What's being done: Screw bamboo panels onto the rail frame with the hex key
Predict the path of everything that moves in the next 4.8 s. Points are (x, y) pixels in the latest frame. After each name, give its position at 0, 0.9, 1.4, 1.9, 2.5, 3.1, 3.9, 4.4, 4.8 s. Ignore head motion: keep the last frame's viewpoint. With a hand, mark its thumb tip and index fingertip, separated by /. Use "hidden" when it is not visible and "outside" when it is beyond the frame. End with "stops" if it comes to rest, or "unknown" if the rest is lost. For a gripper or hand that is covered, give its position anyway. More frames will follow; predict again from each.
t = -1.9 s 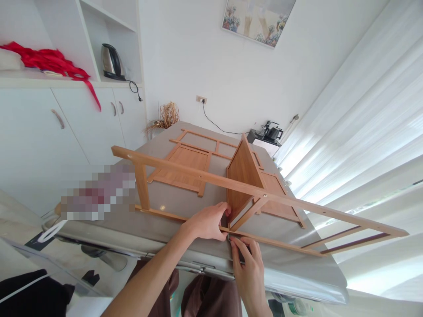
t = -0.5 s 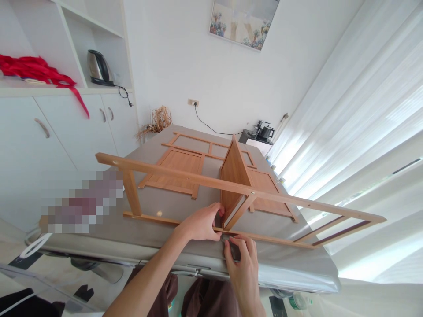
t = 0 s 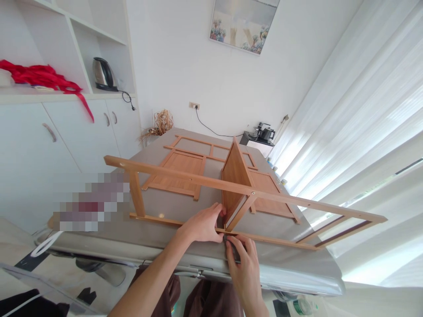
bamboo rail frame: (237, 212) (236, 213) (236, 212) (235, 211) (227, 210) (225, 209) stops
left hand: (221, 238)/(224, 219) (222, 238)/(224, 220) (222, 239)/(223, 221) (219, 235)/(222, 222) (213, 230)/(210, 231) stops
right hand: (230, 245)/(228, 239) (230, 244)/(227, 240) (231, 243)/(225, 241) (230, 242)/(224, 245) (225, 243)/(222, 247) (222, 243)/(219, 247) (274, 247)/(265, 239) (270, 239)/(261, 234) (270, 241)/(264, 235)

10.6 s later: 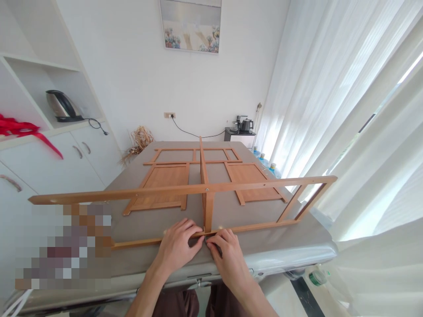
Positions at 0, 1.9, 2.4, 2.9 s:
bamboo shelf panel: (251, 181) (257, 180) (263, 174) (258, 167)
left hand: (200, 236)/(201, 235) (254, 209)/(249, 205) (257, 212)/(255, 208) (269, 221)/(261, 210)
right hand: (212, 243)/(207, 246) (284, 185)/(284, 190) (295, 175)/(295, 179) (287, 161)/(293, 161)

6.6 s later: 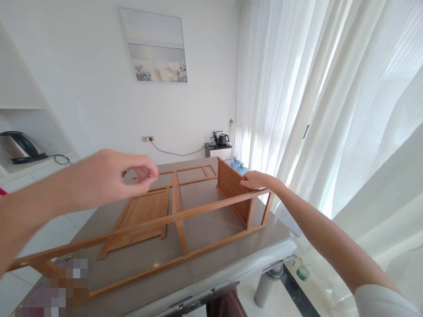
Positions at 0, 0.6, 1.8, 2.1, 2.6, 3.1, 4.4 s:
bamboo shelf panel: (234, 192) (239, 188) (238, 184) stops
small metal screw: (156, 177) (255, 194) (262, 194) (258, 192) (260, 192) (257, 191) hidden
left hand: (150, 176)/(146, 170) (253, 194)/(254, 199) (267, 212)/(266, 208) (262, 204)/(260, 203) (264, 204)/(261, 203) (260, 203)/(259, 202) (259, 193)/(252, 200)

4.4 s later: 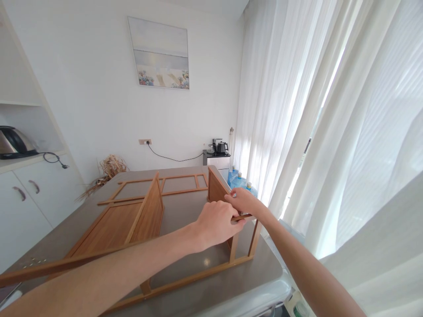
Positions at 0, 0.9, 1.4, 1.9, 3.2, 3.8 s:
bamboo rail frame: (139, 271) (136, 273) (133, 272) (131, 273) (128, 279) (131, 278)
left hand: (243, 219)/(234, 228) (244, 218)/(230, 231) (245, 220)/(235, 214) (246, 220)/(234, 214) (241, 219)/(245, 216) (241, 224)/(241, 226)
right hand: (228, 197)/(232, 203) (227, 196)/(229, 201) (230, 200)/(235, 206) (234, 206)/(235, 208) (230, 203)/(235, 203) (230, 198)/(235, 203)

